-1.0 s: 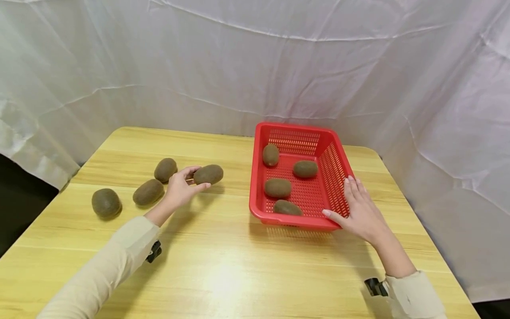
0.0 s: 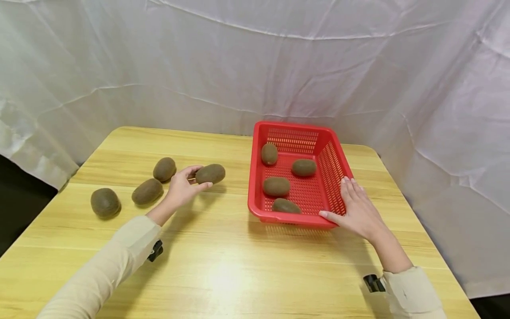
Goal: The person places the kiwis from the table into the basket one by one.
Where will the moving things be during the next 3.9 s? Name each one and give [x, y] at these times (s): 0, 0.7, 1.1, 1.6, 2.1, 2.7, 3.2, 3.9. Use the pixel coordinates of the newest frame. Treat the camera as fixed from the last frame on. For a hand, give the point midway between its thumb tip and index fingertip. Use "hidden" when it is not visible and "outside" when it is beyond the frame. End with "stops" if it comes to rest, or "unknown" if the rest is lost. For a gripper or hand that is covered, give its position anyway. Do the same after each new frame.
brown kiwi: [210, 174] [213, 172] [223, 165] [237, 164] [248, 165] [270, 169] [283, 177] [294, 187]
left hand: [209, 175] [211, 173] [222, 165] [236, 165] [247, 166] [268, 170] [282, 177] [296, 185]

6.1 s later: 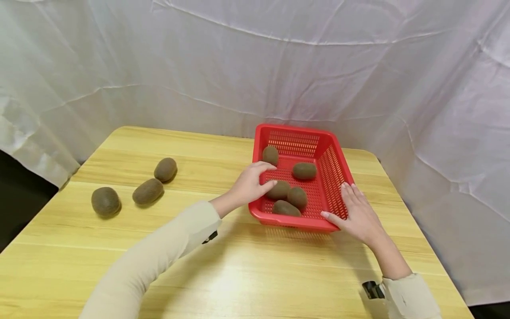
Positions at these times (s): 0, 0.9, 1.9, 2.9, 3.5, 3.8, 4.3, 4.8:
left hand: [279, 175] [254, 176] [224, 184] [192, 187] [168, 182] [160, 182] [151, 184] [149, 189]

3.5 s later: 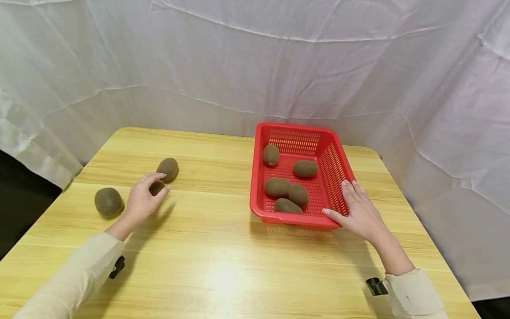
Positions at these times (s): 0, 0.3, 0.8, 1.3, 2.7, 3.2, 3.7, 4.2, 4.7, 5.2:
brown kiwi: [155, 188] [155, 188] [155, 188] [151, 191] [154, 191] [162, 190] [170, 189] [177, 188] [184, 183] [190, 178]
left hand: [170, 182] [162, 182] [153, 184] [151, 189] [155, 192] [163, 191] [170, 191] [177, 189] [183, 184] [190, 179]

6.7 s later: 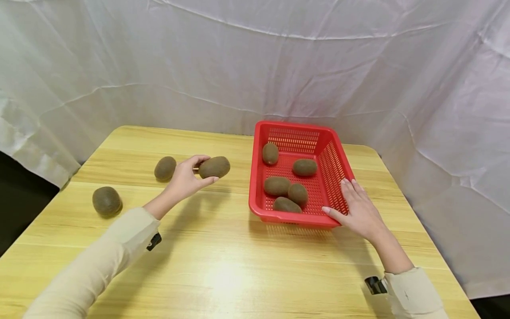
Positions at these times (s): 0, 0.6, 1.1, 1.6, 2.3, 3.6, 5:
brown kiwi: [214, 167] [230, 161] [241, 154] [253, 149] [268, 152] [276, 166] [273, 171]
left hand: [215, 168] [231, 162] [243, 154] [255, 149] [270, 150] [276, 164] [265, 151]

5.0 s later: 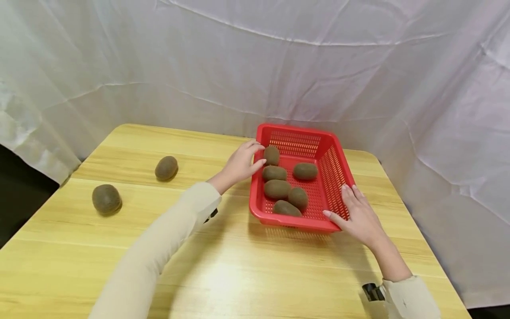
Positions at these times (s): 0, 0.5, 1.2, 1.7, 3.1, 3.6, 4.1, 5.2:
left hand: [266, 154] [248, 157] [227, 158] [209, 155] [172, 160] [168, 166] [167, 169] [176, 168]

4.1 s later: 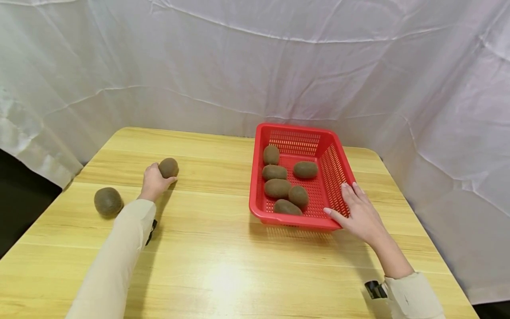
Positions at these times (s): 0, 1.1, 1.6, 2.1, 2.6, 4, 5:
brown kiwi: [167, 168] [175, 167] [185, 170] [193, 172] [198, 169] [204, 163] [221, 164]
left hand: [168, 171] [177, 169] [185, 171] [194, 174] [200, 171] [204, 165] [222, 165]

